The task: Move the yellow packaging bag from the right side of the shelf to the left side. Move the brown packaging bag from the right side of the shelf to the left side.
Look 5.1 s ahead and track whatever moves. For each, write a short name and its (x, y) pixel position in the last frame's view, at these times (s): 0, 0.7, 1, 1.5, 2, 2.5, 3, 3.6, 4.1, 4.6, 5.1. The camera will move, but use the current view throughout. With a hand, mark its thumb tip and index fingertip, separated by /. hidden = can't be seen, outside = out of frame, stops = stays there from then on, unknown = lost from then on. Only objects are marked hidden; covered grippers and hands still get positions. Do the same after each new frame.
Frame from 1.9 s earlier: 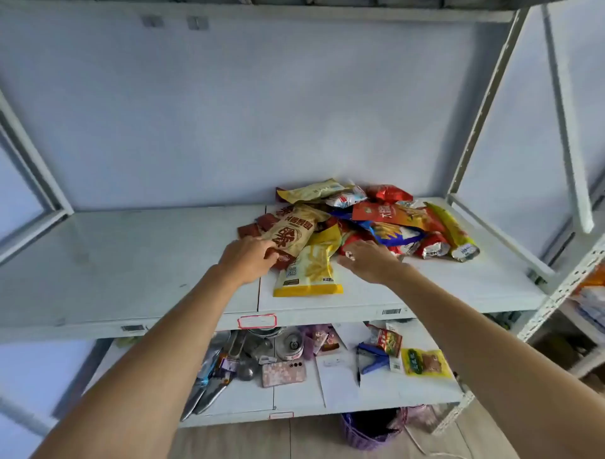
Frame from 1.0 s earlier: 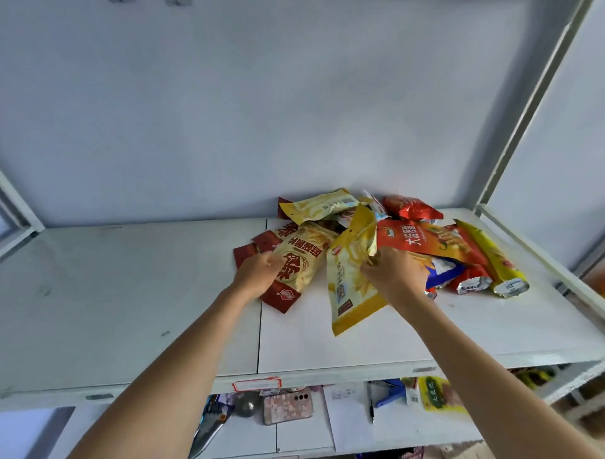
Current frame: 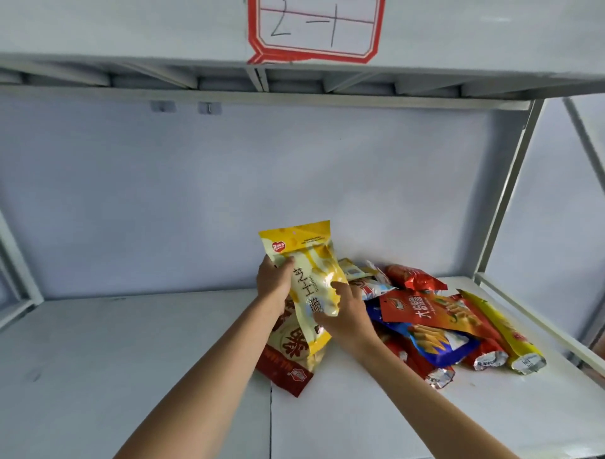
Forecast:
yellow cheese crisps bag: (310, 281) (320, 268) (315, 273) (296, 276) (297, 254) (269, 274) (182, 286) (77, 330) (63, 351) stops
brown and beige chips bag: (293, 348) (293, 348) (293, 348) (293, 348) (293, 348) (293, 348) (293, 348) (293, 348) (293, 348) (293, 348) (300, 338)
left hand: (293, 255)/(289, 256) (266, 233)/(248, 235) (282, 243)/(291, 253) (295, 244)/(283, 255) (305, 237)/(295, 241) (232, 261)/(218, 261) (136, 272)/(140, 275) (38, 317)/(41, 317) (103, 298)/(113, 287) (218, 293)/(227, 288) (243, 335)/(246, 328)
right hand: (312, 310)/(330, 281) (331, 290)/(330, 273) (337, 302)/(330, 283) (311, 307)/(324, 274) (285, 300)/(307, 273) (288, 305)/(289, 291) (185, 309)/(196, 303) (65, 353)/(83, 346) (158, 319)/(165, 305) (277, 317)/(275, 305) (327, 358)/(297, 328)

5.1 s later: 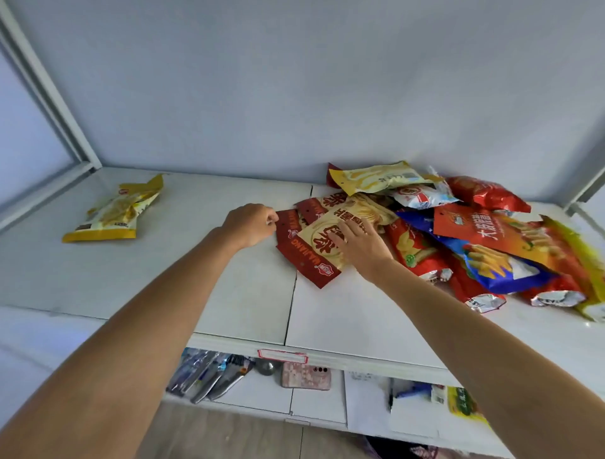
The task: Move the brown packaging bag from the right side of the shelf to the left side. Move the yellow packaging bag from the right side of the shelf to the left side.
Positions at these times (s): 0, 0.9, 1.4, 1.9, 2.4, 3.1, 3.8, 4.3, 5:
brown and beige chips bag: (334, 237) (335, 185) (311, 167) (322, 132) (262, 166) (151, 196) (165, 221) stops
left hand: (273, 222)/(277, 216) (311, 148)/(315, 157) (307, 130)/(305, 139) (302, 80)/(303, 111) (246, 139)/(247, 151) (143, 179)/(144, 186) (227, 171)/(235, 163) (316, 174)/(318, 172) (306, 187)/(309, 181)
right hand: (359, 261)/(331, 226) (358, 173)/(348, 175) (309, 202)/(339, 179) (323, 190)/(335, 167) (270, 205)/(268, 193) (157, 228)/(167, 223) (292, 200)/(303, 179) (391, 207)/(394, 186) (387, 195)/(389, 171)

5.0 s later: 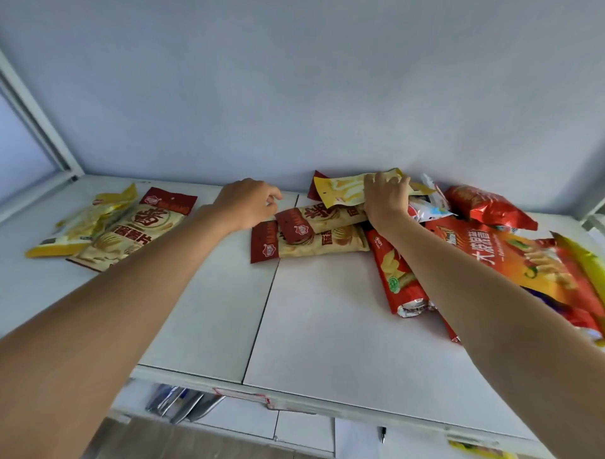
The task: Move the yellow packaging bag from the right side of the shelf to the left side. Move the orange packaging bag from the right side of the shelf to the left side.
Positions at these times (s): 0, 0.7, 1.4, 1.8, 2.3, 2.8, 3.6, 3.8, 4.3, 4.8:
yellow cheese crisps bag: (357, 188) (373, 150) (315, 197) (293, 172) (173, 228) (131, 220) (117, 217) stops
left hand: (275, 201)/(281, 194) (320, 155)/(306, 148) (306, 152)/(304, 170) (282, 156)/(280, 176) (70, 195)/(101, 215) (70, 191)/(80, 205) (99, 188)/(115, 181) (136, 203)/(158, 183) (286, 258)/(295, 238) (449, 290)/(434, 280)
right hand: (373, 207)/(376, 180) (421, 142)/(422, 158) (313, 253)/(326, 208) (257, 242)/(293, 212) (105, 300)/(138, 269) (78, 252)/(118, 243) (163, 217)/(189, 203) (207, 235)/(234, 222) (401, 319)/(422, 275) (602, 336)/(601, 308)

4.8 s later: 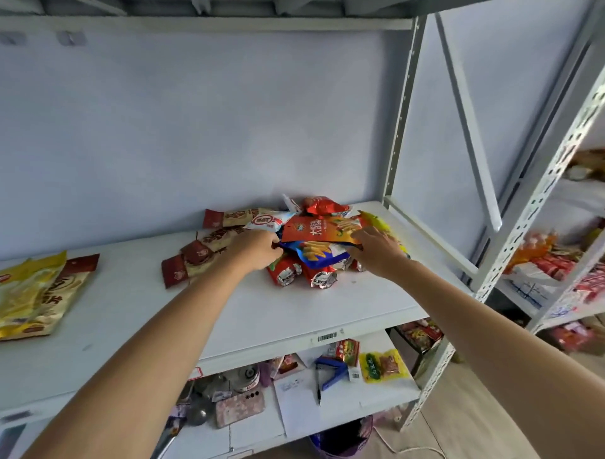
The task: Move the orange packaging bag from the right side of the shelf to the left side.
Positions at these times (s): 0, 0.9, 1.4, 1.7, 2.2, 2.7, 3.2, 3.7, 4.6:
orange wavy chips bag: (323, 229) (319, 226) (340, 180) (345, 187) (337, 171) (312, 207) (191, 254) (73, 283) (47, 268)
left hand: (280, 246)/(277, 247) (291, 218)/(287, 218) (315, 175)/(313, 193) (338, 157)/(337, 163) (353, 159)/(346, 168) (289, 178)/(265, 186) (157, 235)/(143, 239) (18, 274)/(9, 278) (42, 249)/(46, 237)
right hand: (346, 245)/(351, 235) (352, 230)/(345, 218) (390, 186)/(382, 186) (386, 197)/(383, 193) (362, 213)/(368, 186) (346, 233)/(338, 224) (209, 282)/(208, 278) (78, 300)/(83, 297) (100, 261)/(116, 247)

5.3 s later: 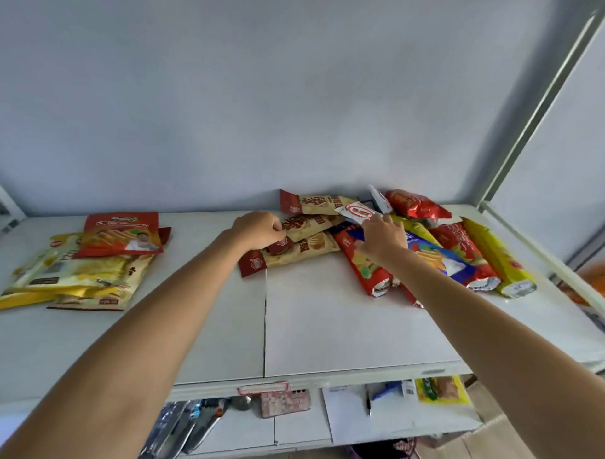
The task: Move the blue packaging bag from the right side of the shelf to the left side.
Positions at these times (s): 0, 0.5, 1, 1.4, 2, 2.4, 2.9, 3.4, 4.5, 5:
blue wavy chips bag: (435, 257) (398, 238) (378, 201) (358, 224) (422, 191) (435, 216) (392, 218) (298, 239) (132, 222) (155, 226)
left hand: (284, 233)/(279, 233) (311, 233)/(305, 237) (332, 179)/(333, 194) (343, 185)/(345, 193) (465, 179)/(452, 191) (503, 191)/(470, 182) (451, 205)/(450, 206) (317, 251)/(312, 245) (31, 212)/(33, 214) (52, 200)/(62, 191)
right hand: (357, 239)/(366, 225) (412, 246)/(409, 242) (406, 210)/(398, 205) (384, 237)/(406, 213) (443, 248)/(471, 221) (505, 253)/(497, 236) (504, 262)/(484, 250) (382, 294)/(365, 287) (92, 224)/(118, 225) (153, 225)/(169, 215)

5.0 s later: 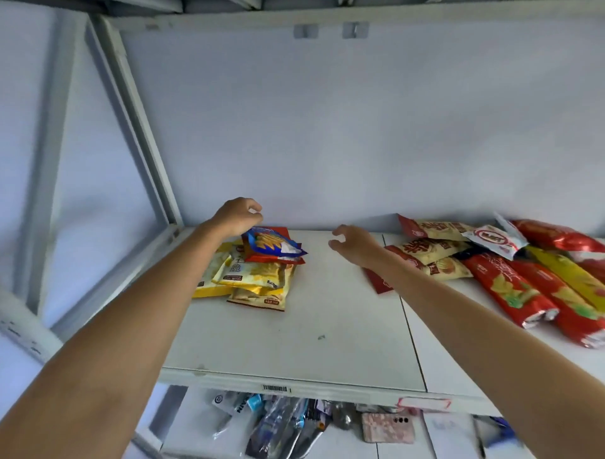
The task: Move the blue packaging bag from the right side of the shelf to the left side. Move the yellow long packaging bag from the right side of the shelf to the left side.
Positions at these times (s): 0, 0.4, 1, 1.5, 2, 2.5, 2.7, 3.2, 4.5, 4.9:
left hand: (260, 215)/(260, 208) (351, 255)/(351, 243) (566, 306)/(552, 305) outside outside outside outside outside outside outside
right hand: (330, 239)/(335, 232) (413, 277)/(415, 265) outside outside outside outside outside outside outside outside

